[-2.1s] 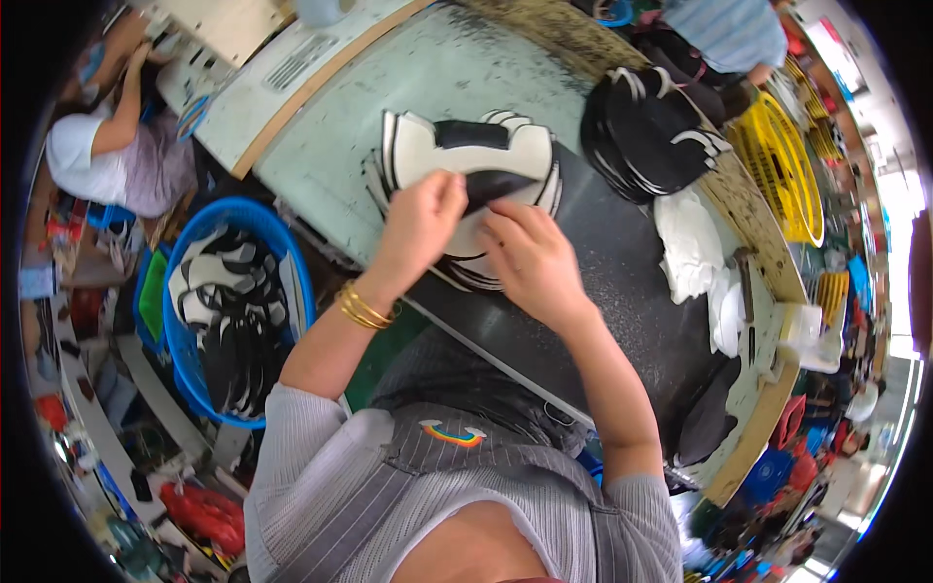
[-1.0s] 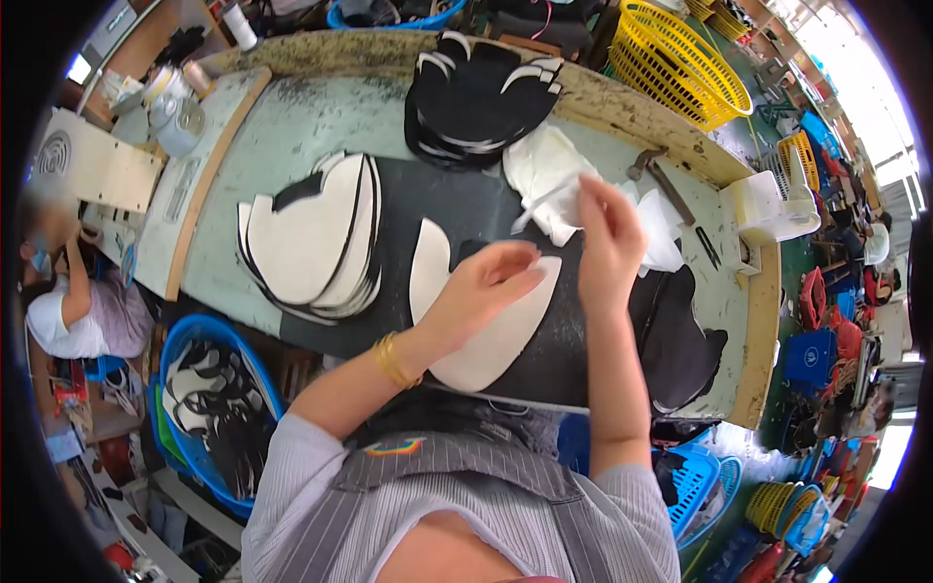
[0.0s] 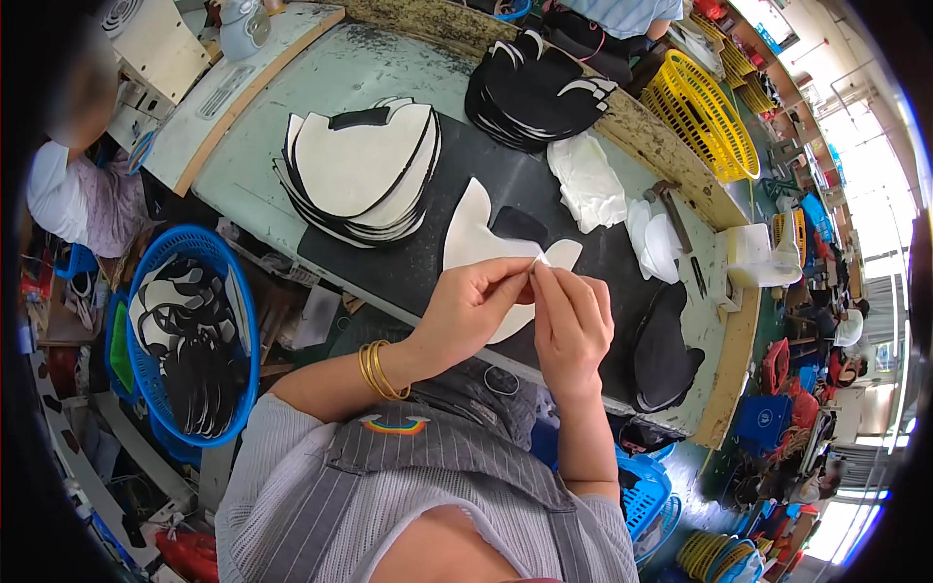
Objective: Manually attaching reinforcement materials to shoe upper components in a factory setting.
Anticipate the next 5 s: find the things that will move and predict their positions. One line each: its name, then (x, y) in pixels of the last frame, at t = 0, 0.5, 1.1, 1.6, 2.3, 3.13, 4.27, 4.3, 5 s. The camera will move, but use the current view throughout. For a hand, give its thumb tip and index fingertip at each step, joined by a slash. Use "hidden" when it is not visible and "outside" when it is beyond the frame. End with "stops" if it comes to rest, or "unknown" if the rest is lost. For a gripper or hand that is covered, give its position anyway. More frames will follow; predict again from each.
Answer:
thin white adhesive sheet: (541, 259) (543, 262) (503, 338) (480, 366) (487, 310) (488, 323) hidden hidden hidden
small clear backing film: hidden (572, 277) (560, 354) hidden hidden hidden hidden hidden hidden
white half-moon toe stiffener: hidden hidden hidden hidden (653, 237) (664, 233) (487, 316) (488, 316) (458, 286)
left hand: (527, 279)/(538, 264) (537, 284)/(547, 272) (477, 309)/(459, 308) (519, 328)/(514, 301) (463, 305)/(470, 268) (615, 303)/(628, 275) (455, 297)/(453, 280) (455, 299)/(454, 280) (577, 364)/(596, 347)
right hand: (539, 288)/(546, 265) (585, 288)/(593, 280) (587, 358)/(593, 356) (501, 361)/(503, 339) (505, 316)/(511, 315) (651, 264)/(653, 263) (519, 322)/(523, 304) (518, 324)/(523, 305) (639, 371)/(652, 362)

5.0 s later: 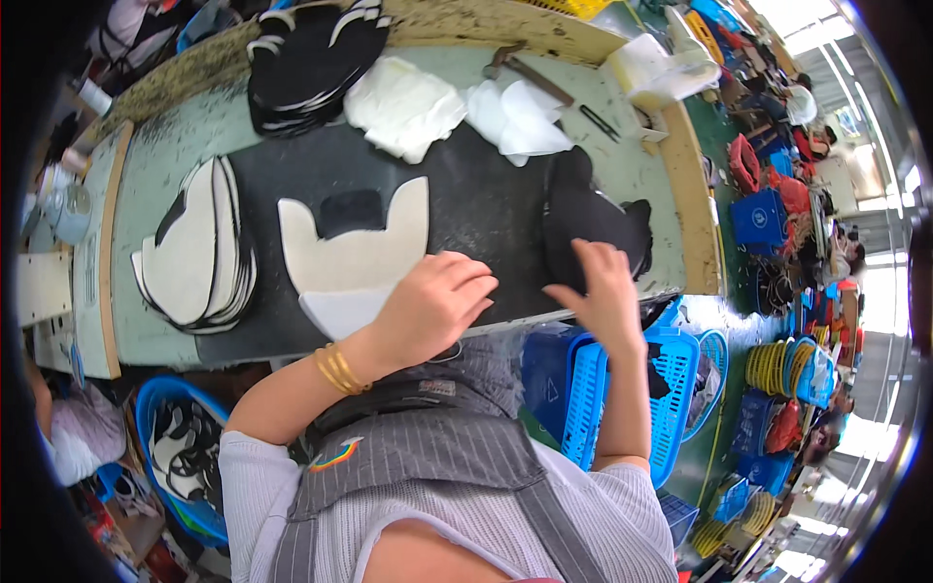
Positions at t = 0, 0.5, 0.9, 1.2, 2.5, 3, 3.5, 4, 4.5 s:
black fabric lining piece: hidden (615, 185) (600, 209) (603, 239) (375, 208) (311, 236) (306, 254) (348, 327) (380, 330)
stack of black lining pieces: (590, 219) (590, 219) (590, 219) (599, 252) (598, 218) stops
clear plastic backing film: hidden hidden hidden hidden hidden (376, 247) (388, 254) (549, 367) hidden
left hand: (482, 306)/(491, 278) (582, 208)/(581, 196) (591, 273)/(597, 252) (597, 220)/(587, 228) (374, 246)/(392, 233) (349, 267)/(362, 247) (346, 274)/(346, 281) (326, 280)/(331, 277) (352, 421)/(371, 389)
right hand: (571, 266)/(581, 248) (668, 277)/(667, 270) (639, 283)/(632, 273) (630, 280)/(638, 272) (402, 259)/(388, 237) (387, 240)/(373, 222) (395, 249)/(397, 251) (579, 395)/(586, 392) (441, 260)/(394, 263)

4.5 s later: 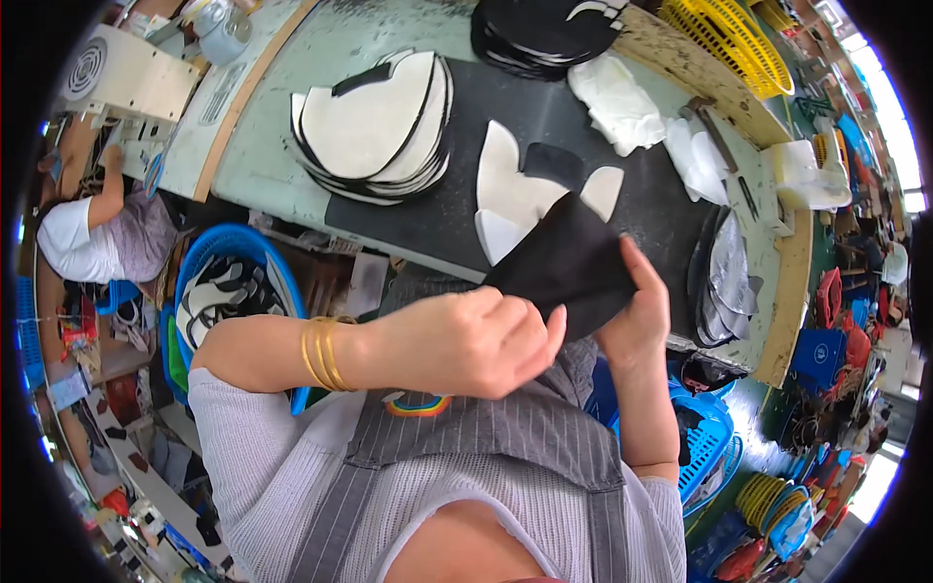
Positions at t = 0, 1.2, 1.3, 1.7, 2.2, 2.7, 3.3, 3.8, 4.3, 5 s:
black fabric lining piece: (566, 270) (541, 190) (542, 190) (541, 186) (556, 193) (552, 205) (546, 215) (558, 192) (572, 181) (571, 190)
left hand: (506, 337)/(548, 314) (491, 175)/(485, 165) (492, 179)/(485, 166) (489, 177)/(474, 151) (483, 253)/(511, 224) (496, 254)/(526, 229) (485, 266)/(526, 245) (498, 197)/(511, 178) (520, 159)/(526, 147) (510, 163)/(522, 152)
right hand: (628, 240)/(589, 224) (584, 225)/(586, 216) (584, 224)/(586, 216) (581, 220)/(583, 214) (625, 228)/(645, 205) (598, 264)/(572, 232) (586, 272)/(567, 251) (511, 301)/(499, 239) (513, 257)/(499, 239) (485, 253)/(513, 184)

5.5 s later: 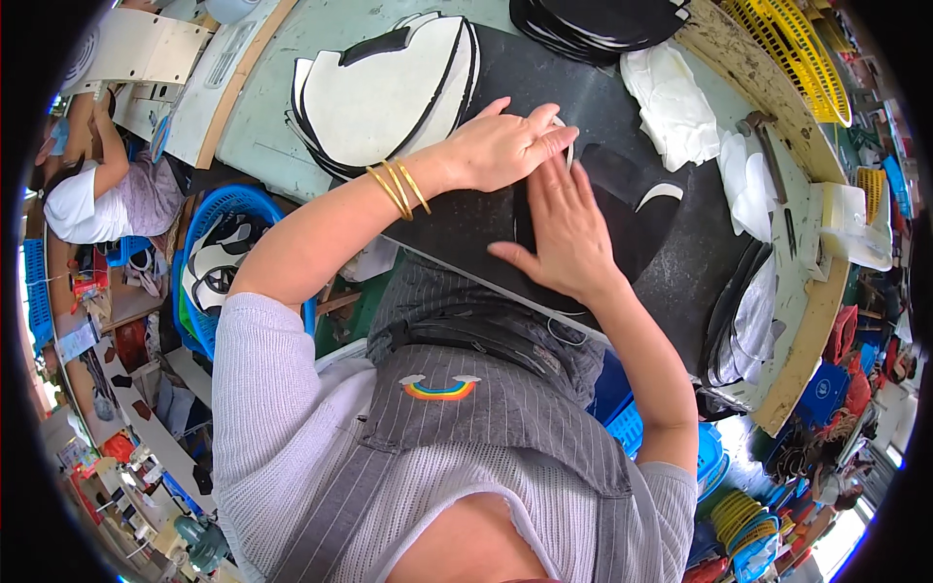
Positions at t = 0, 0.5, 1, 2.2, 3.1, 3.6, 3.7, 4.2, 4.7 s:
cream shoe upper with black tab: (376, 95) (376, 95) (391, 80) (566, 97) (555, 208) stops
stack of white adhesive sheets: (671, 105) (671, 105) (671, 105) (671, 105) (666, 95) (698, 114) (695, 115) (705, 128) (697, 126)
thin white adhesive sheet: hidden hidden hidden hidden (669, 154) (757, 60) (760, 68) (763, 88) (823, 58)
left hand: (566, 142)/(550, 115) (565, 150)/(563, 108) (392, 139)/(388, 121) (565, 228)/(617, 197) (660, 143)/(665, 135) (662, 142)/(670, 138) (657, 139)/(665, 136) (695, 138)/(695, 123) (750, 127)/(739, 107)
right hand: (495, 244)/(540, 159) (567, 167)/(601, 115) (488, 180)/(489, 137) (591, 129)/(594, 113) (685, 127)/(674, 108) (784, 73)/(782, 70) (789, 84)/(788, 85) (787, 108)/(782, 103) (810, 83)/(814, 76)

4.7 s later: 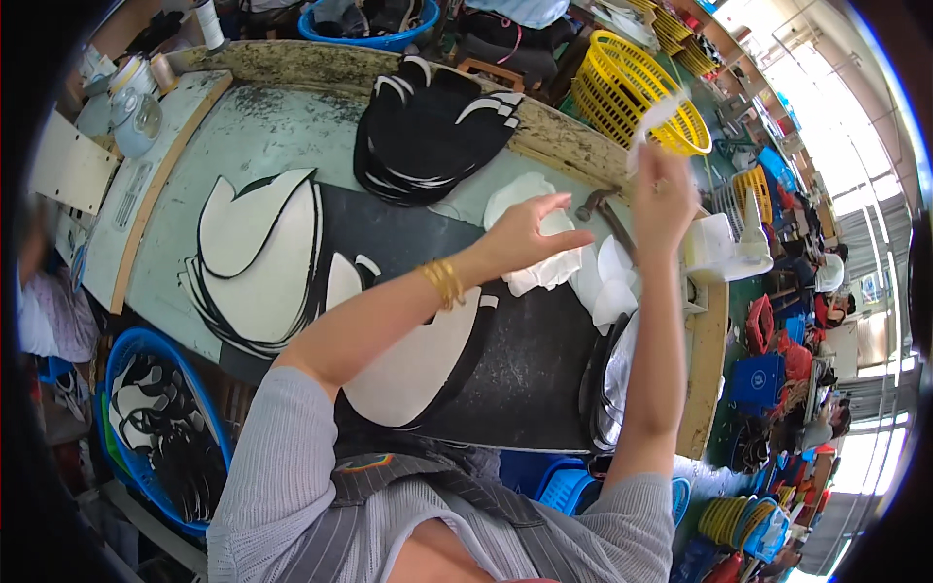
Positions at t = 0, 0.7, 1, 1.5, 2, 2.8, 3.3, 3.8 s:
thin white adhesive sheet: (655, 122) (396, 367) (395, 373) (361, 387) (381, 425) (397, 395) (393, 391) (404, 387)
left hand: (578, 227)/(571, 205) (370, 365)/(394, 353) (354, 363)/(373, 351) (338, 372)/(346, 356) (373, 410)/(381, 404) (364, 389)/(366, 376) (353, 371)/(343, 343) (404, 453)/(417, 398)
right hand: (640, 156)/(645, 146) (460, 349)/(451, 343) (469, 366)/(457, 360) (475, 373)/(484, 362) (392, 403)/(398, 398) (433, 394)/(429, 387) (425, 393)/(427, 390) (447, 384)/(458, 370)

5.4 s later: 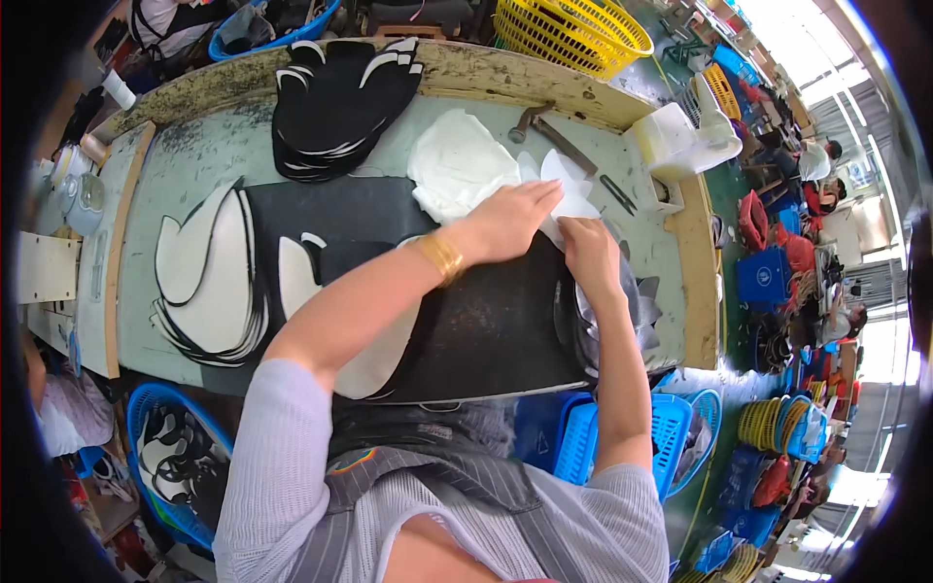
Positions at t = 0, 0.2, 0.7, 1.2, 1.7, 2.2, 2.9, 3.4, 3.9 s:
white half-moon toe stiffener: (569, 201) (694, 162) (360, 358) (357, 362) (330, 367) stops
black fabric lining piece: hidden hidden hidden hidden (611, 279) (532, 289) (317, 333) (345, 329) (406, 400)
clear plastic backing film: hidden hidden hidden hidden hidden hidden hidden (419, 360) (468, 394)
left hand: (527, 226)/(548, 202) (535, 208)/(531, 200) (327, 345)/(323, 322) (333, 353)/(321, 324) (431, 385)/(425, 357) (509, 350)/(504, 330) (367, 347)/(388, 334) (378, 368)/(363, 365) (382, 354)/(395, 359)
right hand: (573, 233)/(570, 221) (719, 194)/(715, 178) (405, 338)/(399, 318) (398, 349)/(394, 335) (603, 311)/(608, 301) (531, 336)/(534, 336) (392, 363)/(358, 346) (444, 345)/(435, 344) (507, 376)/(504, 369)

